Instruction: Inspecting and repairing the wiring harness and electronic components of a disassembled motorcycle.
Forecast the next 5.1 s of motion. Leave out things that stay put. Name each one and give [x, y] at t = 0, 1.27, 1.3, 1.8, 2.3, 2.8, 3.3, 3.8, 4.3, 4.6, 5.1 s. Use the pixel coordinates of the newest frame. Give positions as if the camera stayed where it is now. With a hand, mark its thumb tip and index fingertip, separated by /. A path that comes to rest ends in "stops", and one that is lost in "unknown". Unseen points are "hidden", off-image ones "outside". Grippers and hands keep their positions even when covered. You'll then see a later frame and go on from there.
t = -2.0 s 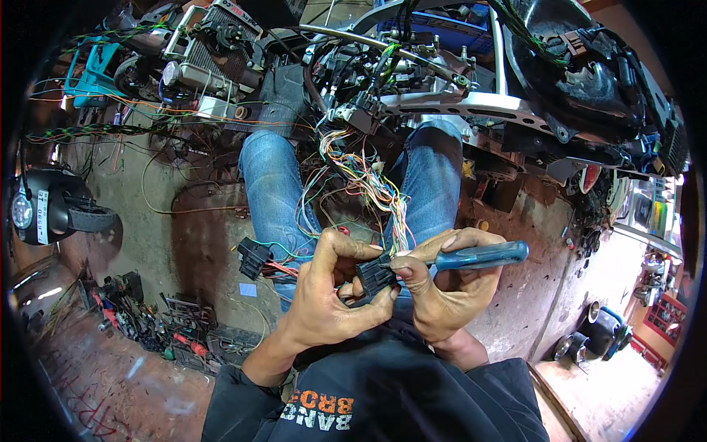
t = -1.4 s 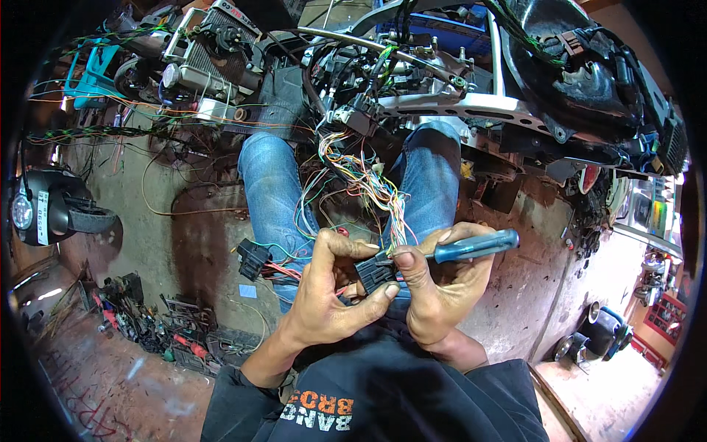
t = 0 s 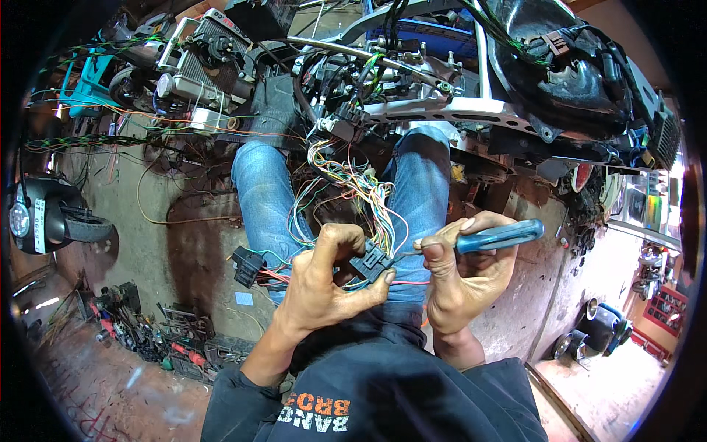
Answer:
black multi-pin connector with multicolored wires: [371, 262] [380, 258] [381, 258] [389, 251] [387, 250] [385, 252] [388, 249] [382, 249] [385, 248] [383, 248] [367, 242]
blue-handled screwdriver: [477, 241] [460, 246] [460, 247] [464, 263] [460, 285] [465, 268] [462, 274] [452, 269] [458, 261] [457, 260] [447, 264]
left hand: [390, 276]/[358, 237] [397, 272]/[364, 236] [398, 271]/[364, 234] [409, 264]/[372, 230] [404, 264]/[371, 231] [402, 264]/[367, 234] [402, 263]/[365, 229] [394, 267]/[362, 239] [399, 267]/[363, 228] [398, 263]/[361, 236] [389, 257]/[344, 239]
right hand: [419, 244]/[469, 219] [405, 251]/[449, 232] [405, 250]/[450, 232] [420, 253]/[447, 250] [439, 298]/[423, 255] [449, 260]/[418, 253] [457, 258]/[426, 257] [459, 247]/[416, 253] [458, 247]/[417, 250] [454, 241]/[414, 249] [417, 251]/[396, 248]

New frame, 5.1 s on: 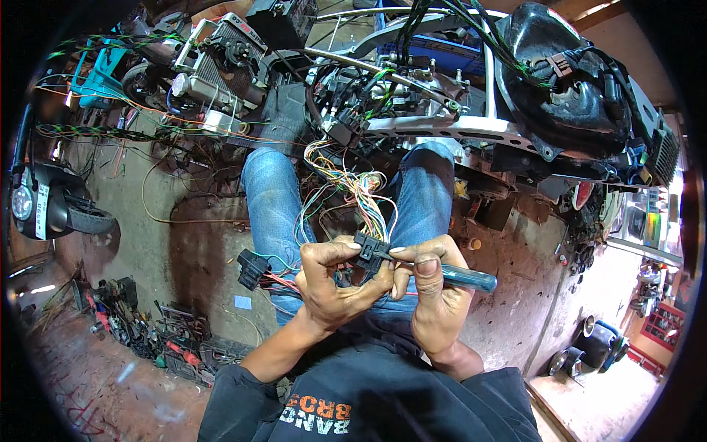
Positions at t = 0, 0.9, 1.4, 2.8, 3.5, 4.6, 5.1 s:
black multi-pin connector with multicolored wires: [372, 251] [386, 245] [399, 232] [311, 252] [331, 267] [325, 270] [316, 271]
blue-handled screwdriver: [449, 273] [452, 288] [479, 257] [381, 222] [385, 213] [398, 265] [354, 278]
left hand: [393, 266]/[351, 247] [400, 250]/[375, 227] [417, 242]/[380, 218] [279, 233]/[351, 240] [305, 247]/[357, 260] [292, 249]/[336, 260] [282, 255]/[343, 252]
right hand: [422, 259]/[401, 256] [447, 272]/[420, 261] [464, 228]/[435, 240] [378, 221]/[367, 209] [368, 219]/[362, 217] [436, 282]/[412, 259] [368, 294]/[370, 271]

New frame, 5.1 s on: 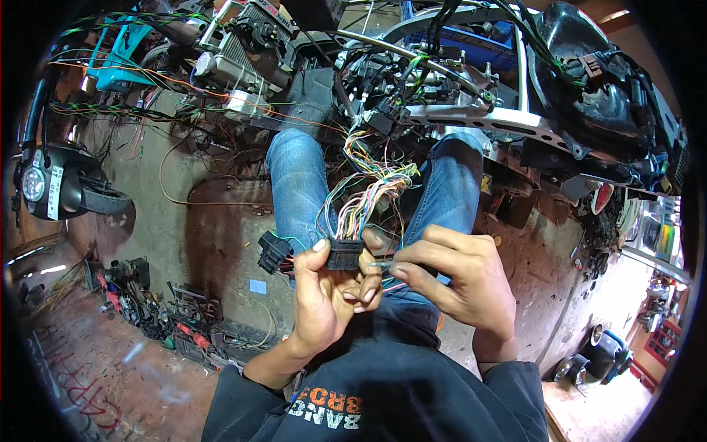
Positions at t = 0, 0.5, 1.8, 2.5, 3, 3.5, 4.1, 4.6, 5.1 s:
black multi-pin connector with multicolored wires: [345, 255] [322, 257] [355, 274] [370, 288] [331, 277] [339, 292] [307, 262] [333, 226] [342, 217]
blue-handled screwdriver: [386, 264] [370, 275] [383, 281] hidden hidden [389, 296] hidden hidden hidden
left hand: [311, 237]/[373, 237] [290, 232]/[354, 256] [329, 256]/[382, 263] [352, 261]/[392, 282] [287, 245]/[373, 273] [287, 265]/[390, 277] [265, 238]/[337, 247] [314, 203]/[357, 210] [318, 199]/[352, 182]
right hand: [399, 281]/[402, 258] [382, 288]/[397, 283] [390, 293]/[411, 281] [386, 301]/[410, 283] [424, 301]/[417, 282] [400, 312]/[395, 294] [395, 290]/[395, 288] [448, 311]/[455, 301] [436, 318]/[441, 308]

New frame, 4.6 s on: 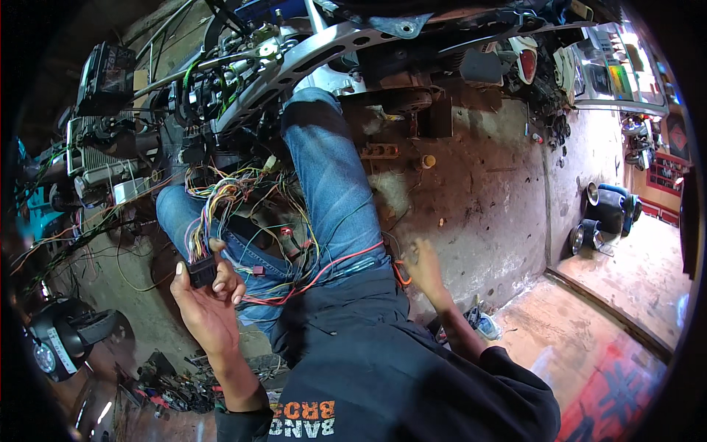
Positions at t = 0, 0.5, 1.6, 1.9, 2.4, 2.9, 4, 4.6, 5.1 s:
black multi-pin connector with multicolored wires: [202, 272] [190, 269] [254, 305] [169, 307] [191, 230] [270, 225] [301, 245] stops
orange-handled scissors: [401, 272] hidden [347, 260] [314, 294] [297, 319] [333, 302] [383, 307] [362, 312] [358, 305]
left hand: [176, 265]/[216, 244] [162, 270]/[187, 231] [264, 304]/[254, 285] [190, 326]/[169, 271] [195, 232]/[214, 204] [288, 233]/[283, 196] [316, 264]/[300, 230] [314, 266]/[296, 237] [313, 265]/[299, 237]
right hand: [410, 256]/[411, 244] [406, 266]/[406, 254] [338, 261]/[348, 248] [304, 306]/[305, 286] [281, 325]/[288, 305] [327, 273]/[320, 274] [359, 280]/[344, 273] [342, 283]/[350, 302] [340, 286]/[350, 295]

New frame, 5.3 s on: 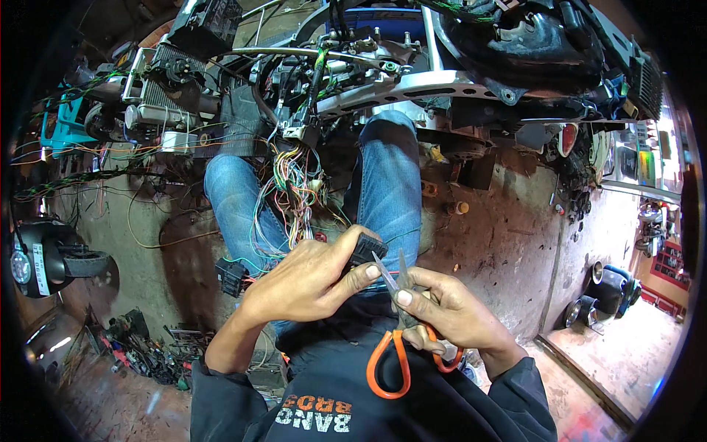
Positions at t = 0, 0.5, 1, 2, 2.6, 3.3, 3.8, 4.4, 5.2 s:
black multi-pin connector with multicolored wires: [369, 250] [373, 249] [374, 245] [369, 238] [368, 233] [356, 227] [306, 217] [292, 233] [306, 237]
orange-handled scissors: [408, 318] [398, 310] [400, 306] [392, 308] [392, 286] [378, 299] [373, 311] [361, 311] [364, 303]
left hand: [377, 272]/[368, 242] [380, 267]/[361, 244] [384, 264]/[373, 237] [378, 258]/[364, 233] [370, 243]/[374, 227] [357, 233]/[362, 236] [288, 209]/[323, 220] [268, 213]/[305, 243] [287, 225]/[323, 242]
right hand: [399, 293]/[400, 311] [395, 287]/[398, 295] [394, 291]/[408, 293] [389, 287]/[386, 294] [390, 280]/[403, 274] [377, 286]/[384, 286] [369, 301]/[380, 303] [353, 296]/[351, 313] [352, 285]/[358, 305]

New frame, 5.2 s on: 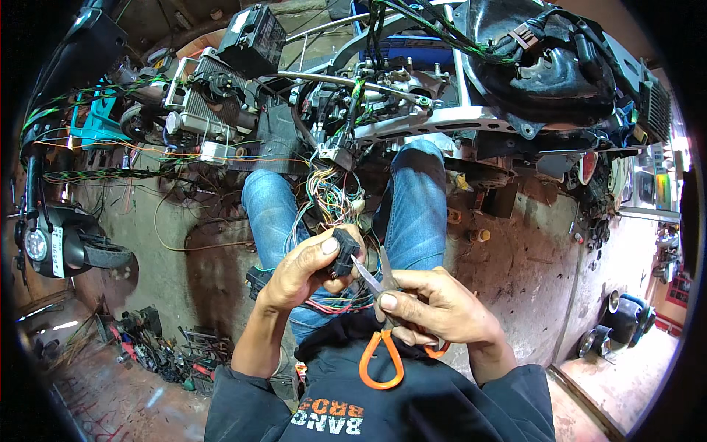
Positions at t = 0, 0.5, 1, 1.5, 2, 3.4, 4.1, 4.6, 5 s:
black multi-pin connector with multicolored wires: [344, 252] [351, 244] [357, 252] [366, 253] [396, 250] [401, 253] [338, 242] [254, 264] [268, 266]
orange-handled scissors: [391, 314] [377, 310] [407, 329] [436, 321] [423, 329] [411, 313] [401, 307] [346, 321] [327, 330]
left hand: [329, 239]/[357, 258] [342, 232]/[362, 248] [352, 245]/[365, 260] [375, 257]/[366, 261] [407, 258]/[397, 239] [400, 265]/[399, 240] [329, 249]/[357, 241] [232, 235]/[265, 266] [235, 242]/[282, 254]
right hand: [382, 297]/[384, 316] [374, 292]/[374, 304] [400, 294]/[392, 325] [425, 289]/[422, 320] [423, 309]/[416, 327] [412, 296]/[407, 307] [403, 297]/[412, 306] [334, 303]/[350, 324] [307, 314]/[328, 335]

